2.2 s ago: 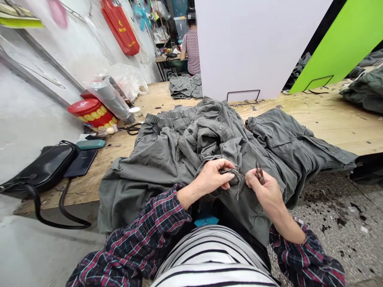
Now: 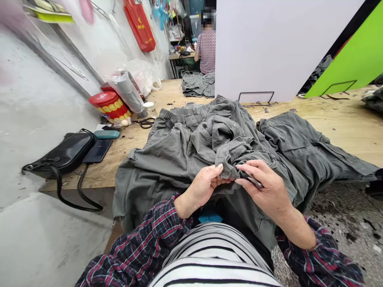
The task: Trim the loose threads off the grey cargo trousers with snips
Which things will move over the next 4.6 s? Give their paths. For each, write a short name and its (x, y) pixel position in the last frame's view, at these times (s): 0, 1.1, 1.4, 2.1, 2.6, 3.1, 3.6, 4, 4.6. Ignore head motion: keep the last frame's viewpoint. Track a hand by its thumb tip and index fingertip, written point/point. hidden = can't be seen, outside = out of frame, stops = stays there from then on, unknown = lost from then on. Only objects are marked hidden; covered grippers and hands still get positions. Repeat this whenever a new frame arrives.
grey cargo trousers: (235, 153) (232, 155) (230, 155) (232, 154) (227, 151) stops
metal thread snips: (250, 179) (257, 188) (232, 196) (262, 180) (235, 181) (240, 164) (250, 168) (236, 180) (249, 162)
left hand: (225, 166)/(233, 171) (209, 174)/(211, 172) (204, 169)/(207, 167) (211, 171)/(210, 175) (212, 171)/(206, 179) (218, 180)/(217, 170) (221, 181)/(223, 179) (227, 182)/(232, 175) (235, 180)/(235, 175)
right hand: (244, 178)/(240, 167) (245, 189)/(246, 191) (236, 193)/(229, 181) (253, 180)/(244, 173) (225, 187)/(229, 171) (235, 169)/(228, 168) (236, 176)/(230, 168) (238, 176)/(234, 180) (232, 162)/(234, 170)

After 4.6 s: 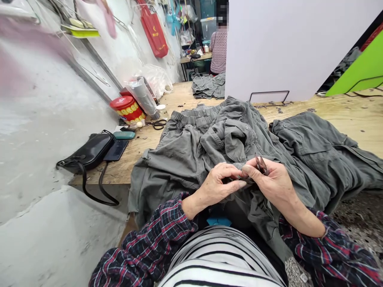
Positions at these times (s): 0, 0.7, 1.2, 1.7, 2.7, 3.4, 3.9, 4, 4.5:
grey cargo trousers: (239, 156) (240, 156) (238, 157) (244, 165) (244, 160) (246, 159) (245, 160) stops
metal thread snips: (262, 167) (240, 181) (234, 180) (305, 191) (269, 191) (282, 195) (243, 211) (240, 212) (262, 187)
left hand: (246, 184)/(246, 179) (232, 167)/(231, 175) (234, 170)/(231, 178) (250, 201)/(246, 193) (240, 177)/(244, 177) (237, 170)/(240, 173) (240, 182)/(238, 178) (238, 183)/(238, 178) (242, 184)/(241, 179)
right hand: (244, 166)/(245, 174) (244, 182)/(251, 190) (234, 179)/(244, 187) (287, 189)/(285, 194) (256, 192)/(253, 178) (268, 188)/(261, 176) (251, 198)/(239, 194) (248, 199)/(236, 195) (244, 186)/(245, 189)

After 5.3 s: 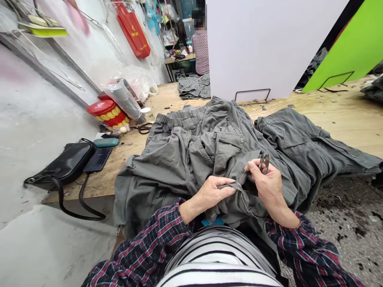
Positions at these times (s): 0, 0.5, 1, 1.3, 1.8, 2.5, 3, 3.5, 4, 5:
grey cargo trousers: (230, 161) (229, 162) (230, 162) (230, 162) (230, 162) (230, 165) (230, 168) (231, 166) (229, 171) (223, 166)
metal thread snips: (264, 163) (253, 182) (252, 186) (243, 186) (239, 184) (274, 175) (249, 192) (250, 201) (272, 171) (240, 171)
left hand: (238, 188)/(241, 186) (237, 187)/(241, 186) (235, 185)/(239, 181) (235, 186)/(239, 182) (236, 187)/(238, 183) (232, 208)/(236, 200) (220, 203)/(222, 200) (231, 211)/(230, 212) (220, 169)/(215, 173) (226, 196)/(224, 192)
right hand: (248, 162)/(248, 167) (240, 182)/(240, 186) (251, 181)/(254, 194) (244, 184)/(252, 200) (241, 183)/(246, 198) (264, 173)/(263, 181) (235, 193)/(238, 200) (235, 207)/(236, 209) (263, 174)/(262, 163) (230, 171)/(230, 168)

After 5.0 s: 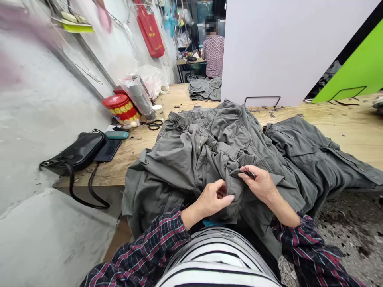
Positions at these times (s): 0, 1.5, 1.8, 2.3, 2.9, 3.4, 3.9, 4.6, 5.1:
metal thread snips: (249, 174) (237, 179) (251, 176) (237, 213) (249, 191) (249, 181) (236, 183) (238, 182) (261, 183)
left hand: (234, 197)/(232, 192) (235, 185)/(236, 181) (223, 183)/(222, 178) (220, 185)/(226, 187) (208, 175)/(212, 167) (208, 176)/(214, 169) (210, 176)/(216, 169) (214, 176)/(220, 170) (227, 188)/(224, 169)
right hand: (240, 172)/(239, 170) (239, 180)/(242, 184) (243, 178)/(245, 174) (244, 199)/(232, 196) (235, 190)/(237, 182) (243, 179)/(242, 184) (239, 183)/(242, 194) (241, 184)/(246, 190) (253, 178)/(248, 176)

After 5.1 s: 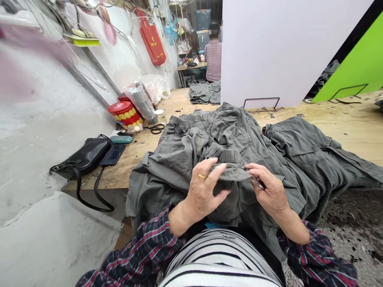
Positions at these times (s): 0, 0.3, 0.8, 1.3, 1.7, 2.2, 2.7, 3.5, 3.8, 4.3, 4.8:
metal thread snips: (259, 183) (254, 171) (263, 174) (241, 178) (239, 177) (235, 175) (236, 175) (243, 178) (238, 178) (230, 207) (242, 194)
left hand: (226, 187)/(222, 169) (230, 167)/(233, 173) (229, 168)/(232, 176) (229, 167)/(234, 171) (225, 167)/(228, 168) (226, 168)/(228, 171) (225, 169)/(229, 172) (216, 171)/(213, 171) (199, 168)/(198, 166) (216, 185)/(222, 166) (208, 183)/(211, 192)
right hand: (251, 178)/(246, 176) (246, 167)/(245, 167) (247, 170)/(247, 180) (240, 179)/(248, 186) (243, 174)/(248, 185) (234, 179)/(241, 186) (236, 177)/(242, 187) (227, 181)/(233, 164) (226, 183)/(229, 169) (223, 200)/(218, 202) (232, 194)/(231, 193)

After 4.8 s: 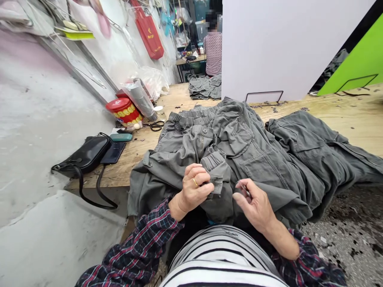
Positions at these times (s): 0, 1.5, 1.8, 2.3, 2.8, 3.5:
grey cargo trousers: (230, 164) (231, 164) (232, 163) (229, 163) (239, 154) (238, 153)
metal thread snips: (245, 192) (254, 174) (257, 166) (300, 140) (354, 108) (231, 157)
left hand: (210, 182)/(213, 191) (224, 158)/(224, 151) (236, 188)/(238, 180) (201, 162)/(204, 155) (215, 164)/(215, 160) (217, 165)/(222, 162)
right hand: (234, 192)/(234, 191) (243, 175)/(246, 179) (243, 167)/(245, 171) (282, 206)/(280, 203) (312, 122)/(307, 117) (231, 161)/(232, 165)

